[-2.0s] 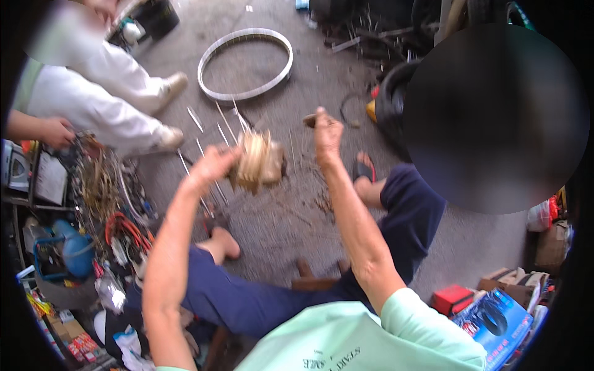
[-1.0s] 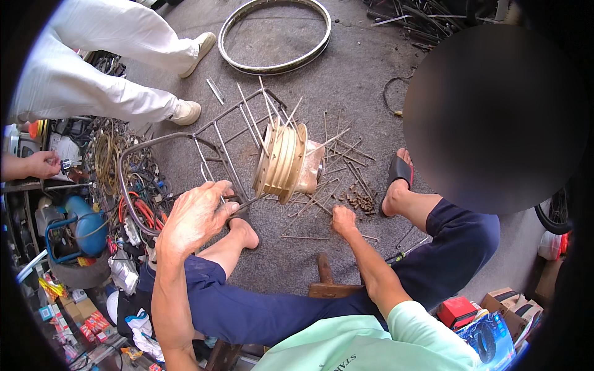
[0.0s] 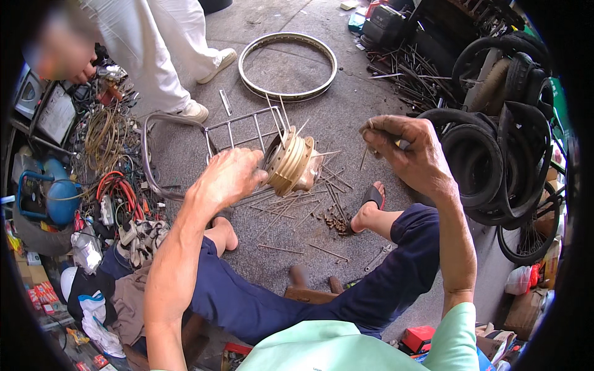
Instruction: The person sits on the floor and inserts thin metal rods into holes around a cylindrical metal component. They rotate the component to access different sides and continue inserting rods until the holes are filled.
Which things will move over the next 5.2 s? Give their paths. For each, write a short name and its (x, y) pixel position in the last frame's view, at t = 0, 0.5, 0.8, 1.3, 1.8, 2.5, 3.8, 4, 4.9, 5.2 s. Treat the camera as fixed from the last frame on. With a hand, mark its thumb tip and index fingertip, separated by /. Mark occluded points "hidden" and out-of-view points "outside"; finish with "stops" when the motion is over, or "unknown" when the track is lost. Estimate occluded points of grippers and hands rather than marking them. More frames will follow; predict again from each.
thin metal spoke: (364, 156) (343, 137) (293, 129) (262, 127) (277, 131) (327, 157) (299, 188) (292, 183) (273, 159) (302, 184)
left hand: (261, 177)/(257, 159) (275, 247)/(283, 220) (275, 242)/(277, 216) (271, 247)/(269, 226) (270, 246)/(269, 226) (269, 212)/(264, 177) (276, 203)/(269, 165) (276, 204)/(269, 165) (274, 200)/(269, 166) (270, 200)/(269, 164)
right hand: (370, 139)/(367, 130) (364, 143)/(364, 127) (351, 130)/(351, 130) (307, 127)/(311, 114) (334, 115)/(329, 100) (370, 143)/(364, 143) (327, 210)/(317, 211) (322, 207)/(311, 212) (300, 184)/(292, 201) (332, 202)/(323, 211)

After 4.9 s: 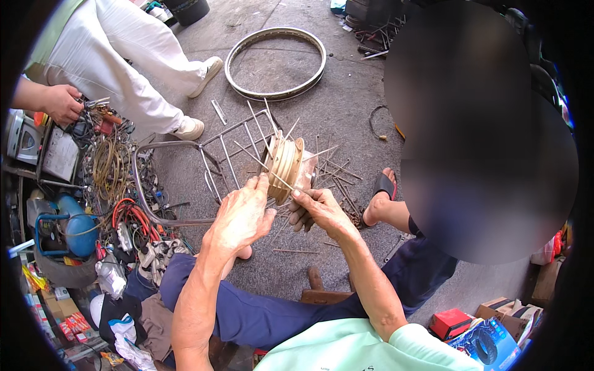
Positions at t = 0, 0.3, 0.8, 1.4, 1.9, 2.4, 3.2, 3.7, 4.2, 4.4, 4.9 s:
thin metal spoke: (265, 168) (300, 188) (369, 146) (214, 157) (216, 156) (278, 142) (235, 170) (252, 164) (216, 179) (219, 168) (243, 169)
left hand: (270, 212)/(261, 177) (267, 213)/(260, 176) (293, 257)/(294, 225) (298, 266)/(295, 242) (290, 263)/(287, 239) (296, 261)/(294, 235) (287, 254)/(284, 238) (285, 253)/(282, 237) (284, 255)/(281, 237) (284, 259)/(283, 239) (219, 188)/(220, 172)
right hand: (295, 191)/(292, 209) (333, 204)/(326, 213) (426, 120)/(415, 115) (197, 129)/(199, 127) (195, 126)/(200, 128) (260, 129)/(277, 121) (184, 145)/(210, 144) (192, 148)/(218, 147) (212, 178)/(224, 172) (223, 177)/(229, 170) (262, 175)/(259, 170)

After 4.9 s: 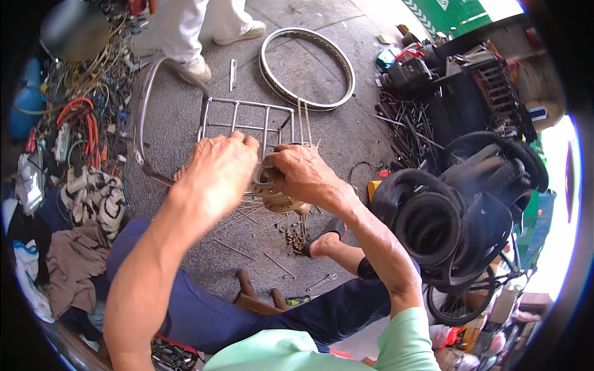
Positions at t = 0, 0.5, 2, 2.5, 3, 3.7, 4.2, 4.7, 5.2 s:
gold metal wheel hub: (283, 185) (283, 185) (294, 179) (294, 180) (288, 178) (281, 160) (283, 155) (289, 165) (297, 179)
thin metal spoke: (254, 156) (275, 170) (330, 181) (327, 182) (327, 182) (323, 163) (324, 158) (326, 164) (328, 151)
thin metal spoke: (279, 265) (279, 265) (279, 265) (268, 258) (258, 259) (321, 210) (324, 203) (301, 210) (429, 228)
left hand: (230, 165)/(237, 147) (248, 166)/(251, 155) (271, 184)/(268, 176) (261, 196)/(261, 155) (276, 191)/(276, 164) (285, 148)/(272, 122) (293, 136)/(281, 121) (292, 152)/(288, 134) (293, 182)/(286, 161)
right hand: (275, 175)/(273, 168) (312, 191)/(312, 182) (354, 187)/(358, 188) (276, 265)/(275, 265) (265, 267)/(265, 264) (313, 228)/(311, 230) (313, 226)/(312, 219) (312, 228)/(306, 228) (405, 243)/(401, 243)

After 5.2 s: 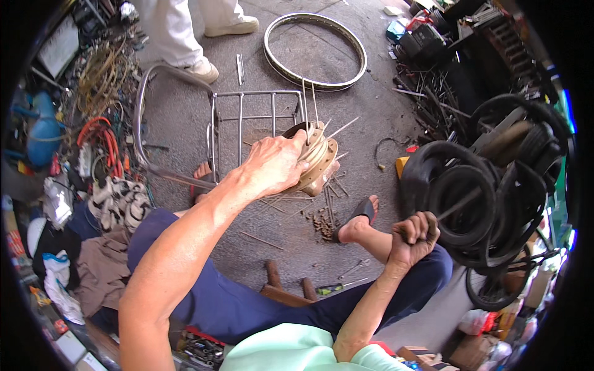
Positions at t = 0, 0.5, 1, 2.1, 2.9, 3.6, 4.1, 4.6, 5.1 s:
thin metal spoke: (459, 205) (389, 205) (329, 204) (335, 185) (327, 197) (319, 169) (316, 159) (319, 169) (319, 163)
left hand: (305, 164)/(297, 143) (308, 168)/(298, 145) (304, 167)/(298, 148) (298, 163)/(294, 136) (302, 165)/(297, 141) (304, 164)/(299, 141) (308, 159)/(296, 138) (314, 134)/(308, 134) (314, 122)/(301, 125)
right hand: (434, 223)/(430, 224) (367, 215)/(361, 220) (340, 222)/(334, 227) (338, 215)/(330, 213) (329, 217)/(328, 214) (327, 190)/(321, 196) (322, 194)/(322, 187) (324, 194)/(321, 198) (327, 192)/(322, 197)

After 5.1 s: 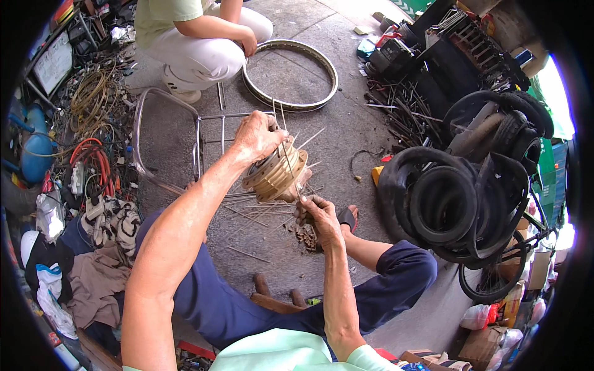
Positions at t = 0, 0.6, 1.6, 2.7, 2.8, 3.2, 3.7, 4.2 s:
thin metal spoke: (311, 139) (311, 139) (311, 139) (318, 134) (321, 134) (322, 123) (313, 130) (314, 136)
thin metal spoke: (290, 167) (273, 149) (276, 135) (275, 125) stops
left hand: (285, 135)/(274, 139) (258, 112)/(251, 118) (275, 107)/(273, 110) (270, 169)/(272, 150) (271, 170)/(274, 151) (271, 170)/(273, 152) (266, 168)/(267, 145) (264, 170)/(268, 151)
right hand: (303, 198)/(299, 204) (296, 183)/(292, 195) (285, 164)/(288, 163) (310, 141)/(309, 145) (313, 142)/(309, 144) (305, 141)/(300, 136) (313, 140)/(313, 137) (297, 139)/(305, 151)

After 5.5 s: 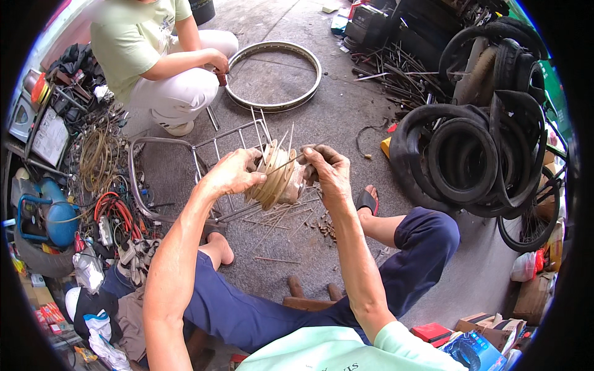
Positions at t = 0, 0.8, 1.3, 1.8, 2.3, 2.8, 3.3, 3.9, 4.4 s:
right hand: (307, 149)/(303, 151) (298, 149)/(293, 142) (294, 142)/(292, 139) (298, 134)/(295, 138) (310, 147)/(323, 156) (278, 143)/(275, 137) (282, 141)/(281, 140) (291, 123)/(288, 121) (288, 126)/(286, 125)

